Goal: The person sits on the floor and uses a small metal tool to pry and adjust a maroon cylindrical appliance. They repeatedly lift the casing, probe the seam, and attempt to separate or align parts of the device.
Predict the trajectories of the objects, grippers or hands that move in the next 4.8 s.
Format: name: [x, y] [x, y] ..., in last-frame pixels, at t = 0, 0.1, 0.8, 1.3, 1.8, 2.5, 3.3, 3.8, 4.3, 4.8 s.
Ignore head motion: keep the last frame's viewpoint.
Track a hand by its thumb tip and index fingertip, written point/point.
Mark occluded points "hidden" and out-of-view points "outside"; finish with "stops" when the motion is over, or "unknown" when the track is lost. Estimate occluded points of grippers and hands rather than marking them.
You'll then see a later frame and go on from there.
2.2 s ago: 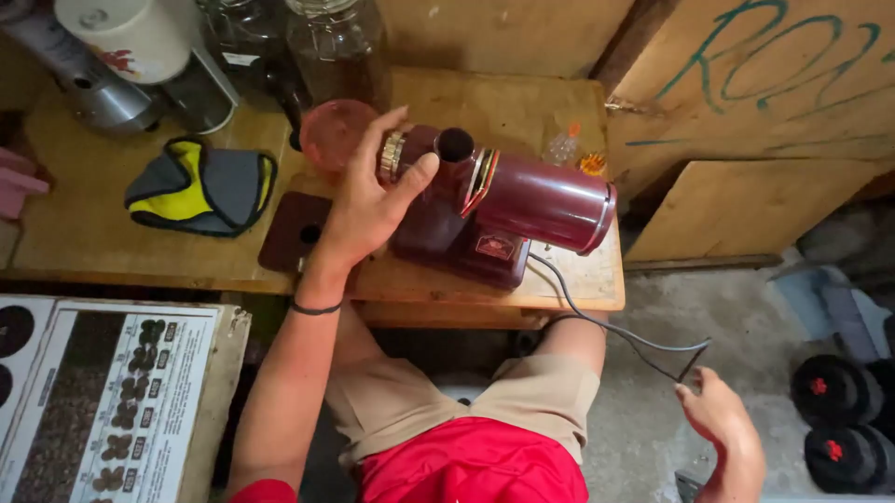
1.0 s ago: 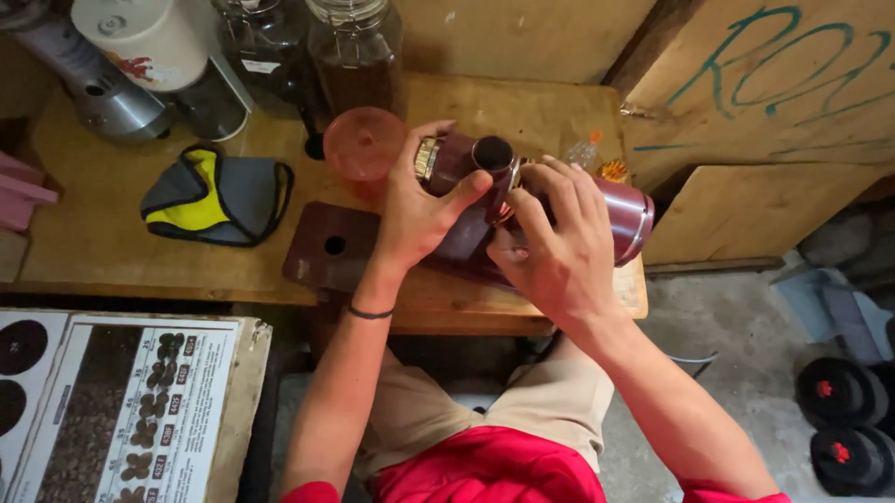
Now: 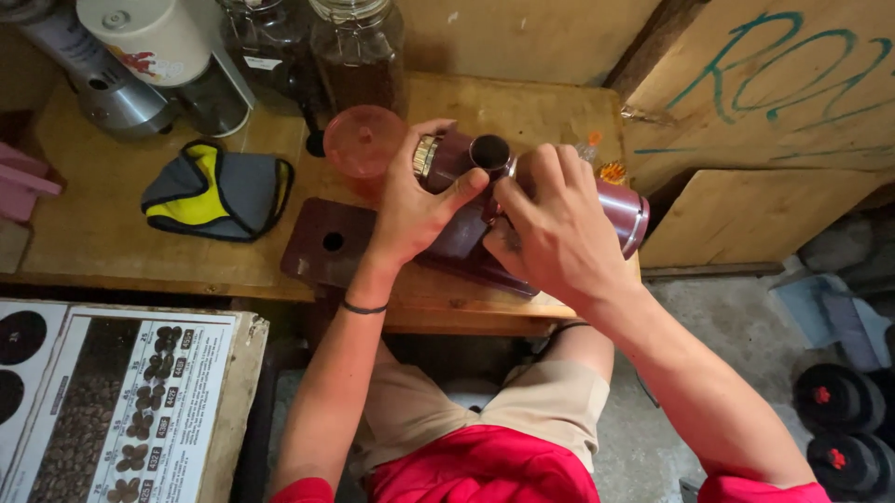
maroon electric coffee grinder: [509, 208] [508, 208] [517, 204] [529, 206] [538, 209] [519, 209] stops
left hand: [485, 175]/[457, 126] [484, 175]/[456, 128] [493, 182]/[459, 121] [511, 191]/[470, 127] [513, 195]/[464, 129] [492, 190]/[448, 137] [485, 197]/[441, 133] [488, 202]/[438, 139] [476, 200]/[407, 137] [490, 228]/[481, 226]
right hand: [499, 219]/[515, 201] [498, 218]/[512, 199] [594, 247]/[624, 176] [621, 250]/[643, 182] [628, 255]/[646, 183] [616, 249]/[631, 180] [613, 252]/[628, 179] [612, 248]/[630, 180] [615, 252]/[622, 181] [613, 247]/[622, 182]

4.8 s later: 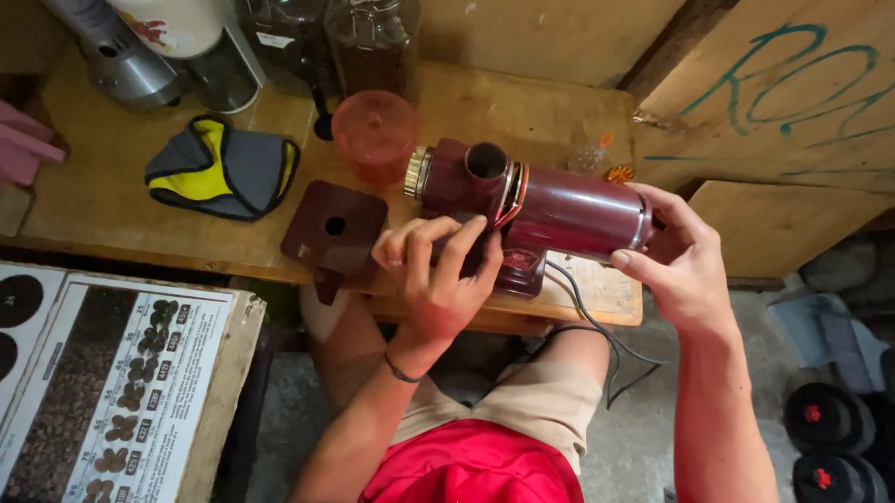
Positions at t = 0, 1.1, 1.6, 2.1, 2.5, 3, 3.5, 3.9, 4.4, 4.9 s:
maroon electric coffee grinder: [515, 210] [526, 216] [515, 213] [510, 212] [513, 212] [518, 213] [516, 213] [514, 214] [516, 218] [536, 216]
left hand: [490, 227]/[481, 224] [501, 237]/[498, 230] [491, 242]/[489, 234] [405, 203]/[383, 174] [428, 133]/[467, 135] [433, 151]/[444, 136] [437, 138]/[453, 132] [429, 147]/[440, 169] [433, 163]/[424, 139] [507, 216]/[511, 210]
right hand: [614, 254]/[628, 189] [532, 249]/[529, 181] [503, 238]/[507, 210] [565, 203]/[559, 180] [585, 257]/[597, 184] [585, 252]/[597, 181] [587, 254]/[600, 177] [589, 254]/[599, 177] [721, 190]/[706, 188] [611, 243]/[609, 246]

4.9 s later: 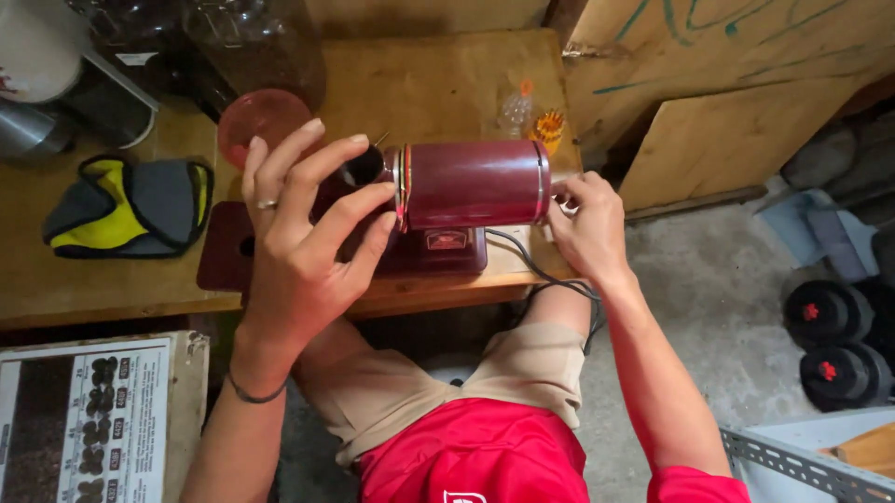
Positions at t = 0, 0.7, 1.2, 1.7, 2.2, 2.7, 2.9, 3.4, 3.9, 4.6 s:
small red-handled screwdriver: [565, 204] [576, 198] [422, 265] [418, 256] [425, 249] [424, 247] [422, 246] [419, 243] [419, 236] [519, 215]
left hand: [388, 205]/[389, 198] [386, 215]/[387, 197] [393, 225]/[382, 185] [390, 226]/[381, 182] [382, 222]/[383, 177] [379, 214]/[382, 172] [391, 228]/[382, 173] [385, 225]/[381, 166] [390, 216]/[370, 159] [407, 214]/[385, 211]
right hand: [547, 197]/[547, 201] [582, 224]/[595, 210] [432, 280]/[430, 264] [423, 271]/[423, 249] [430, 264]/[428, 243] [429, 261]/[423, 240] [427, 261]/[420, 238] [427, 260]/[413, 235] [427, 258]/[415, 230] [525, 238]/[523, 211]

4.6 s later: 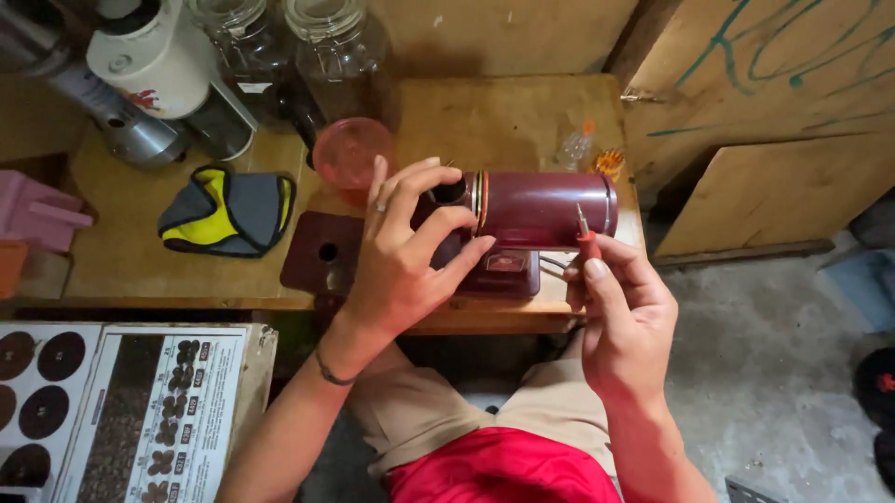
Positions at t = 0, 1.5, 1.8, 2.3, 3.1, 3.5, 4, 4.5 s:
small red-handled screwdriver: [587, 243] [491, 268] [489, 267] [489, 264] [487, 261] [490, 254] stops
left hand: [488, 232]/[469, 227] [458, 215]/[392, 162] [458, 218]/[392, 162] [460, 218]/[392, 161] [463, 214]/[393, 165] [461, 215]/[393, 165] [457, 220]/[392, 170] [458, 219]/[397, 172]
right hand: [592, 264]/[591, 239] [489, 270]/[483, 271] [488, 271]/[483, 264] [492, 268]/[484, 261] [489, 268]/[479, 257] [498, 262]/[483, 256] [497, 252]/[479, 249] [505, 261]/[486, 253]

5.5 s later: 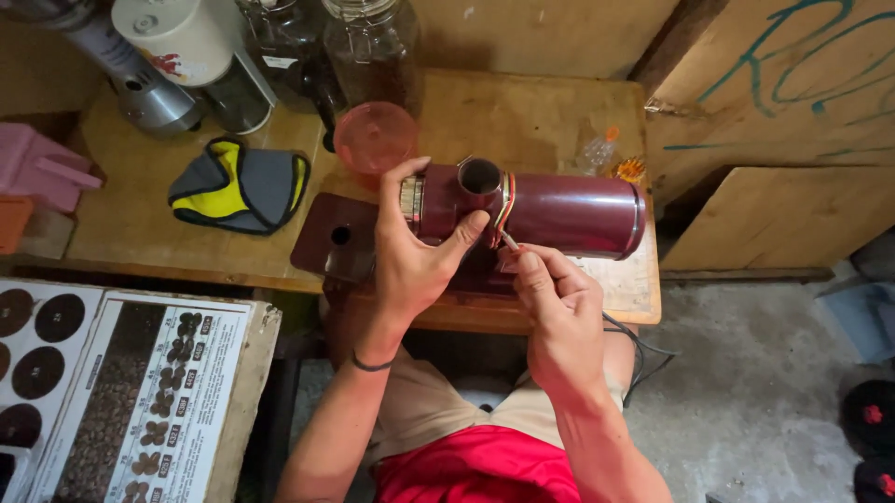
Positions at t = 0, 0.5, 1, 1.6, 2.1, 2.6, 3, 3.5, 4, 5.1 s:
small red-handled screwdriver: [515, 249] [515, 249] [515, 253] [512, 255] [552, 272] [522, 262] stops
left hand: [483, 213]/[425, 157] [482, 213]/[428, 160] [481, 213]/[426, 157] [481, 214]/[426, 159] [483, 220]/[426, 164] [483, 220]/[426, 165] [487, 228]/[427, 164] [490, 231]/[422, 158] [492, 245]/[424, 159] [492, 248]/[425, 158]
right hand: [526, 248]/[506, 240] [527, 252]/[501, 250] [528, 256]/[506, 247] [524, 267]/[505, 254] [540, 280]/[543, 250] [521, 271]/[527, 249] [522, 266]/[522, 246] [523, 270]/[521, 248] [522, 269]/[517, 249] [521, 263]/[517, 244]

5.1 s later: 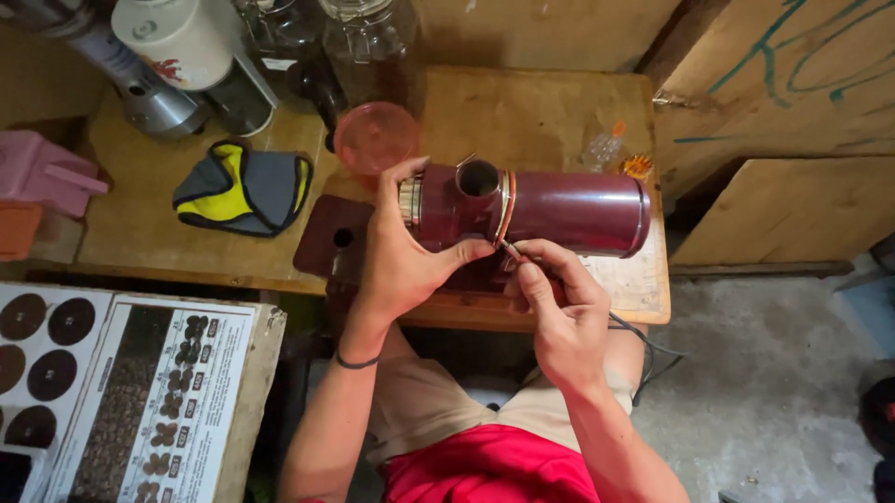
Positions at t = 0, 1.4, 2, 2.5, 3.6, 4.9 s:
small red-handled screwdriver: [522, 258] [659, 263] [630, 258] [642, 246] hidden hidden
left hand: [493, 250]/[424, 160] [482, 245]/[397, 179] [474, 234]/[469, 209] [476, 251]/[469, 228] [445, 230]/[443, 196] [452, 226]/[437, 188]
right hand: [522, 265]/[518, 246] [654, 267]/[661, 250] [609, 251]/[625, 249] [620, 239]/[635, 243] [501, 262]/[493, 226] [498, 212]/[481, 205]

